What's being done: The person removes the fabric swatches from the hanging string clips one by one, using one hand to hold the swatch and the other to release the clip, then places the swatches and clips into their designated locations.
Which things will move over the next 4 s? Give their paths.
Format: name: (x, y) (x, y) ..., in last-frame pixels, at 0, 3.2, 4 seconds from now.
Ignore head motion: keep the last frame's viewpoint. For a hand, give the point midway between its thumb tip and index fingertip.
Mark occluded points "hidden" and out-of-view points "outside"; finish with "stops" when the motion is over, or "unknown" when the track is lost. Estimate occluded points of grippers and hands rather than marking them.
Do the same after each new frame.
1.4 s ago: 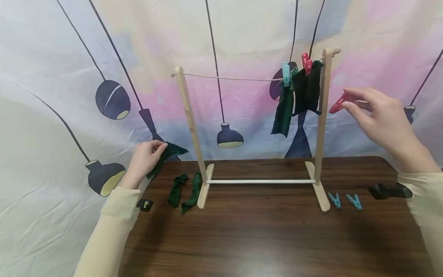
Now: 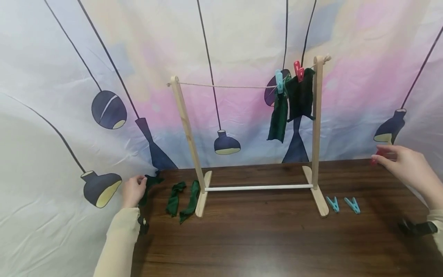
dark green fabric strip: (148, 186) (157, 199) (156, 198)
red clothespin: (377, 158) hidden (376, 209)
left hand: (137, 179) (151, 195) (146, 164)
right hand: (370, 152) (364, 194) (370, 156)

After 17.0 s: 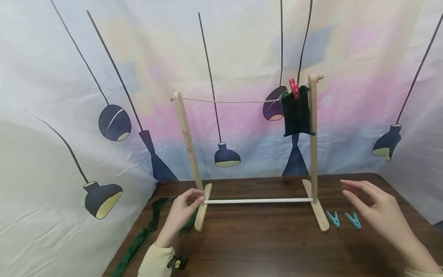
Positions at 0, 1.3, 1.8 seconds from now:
left hand: (198, 196) (228, 143) unknown
right hand: (338, 187) (340, 118) unknown

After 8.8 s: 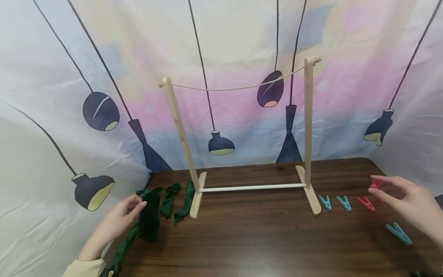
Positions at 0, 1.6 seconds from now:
wide dark green fabric swatch: (150, 215) (158, 245)
left hand: (139, 206) (154, 232)

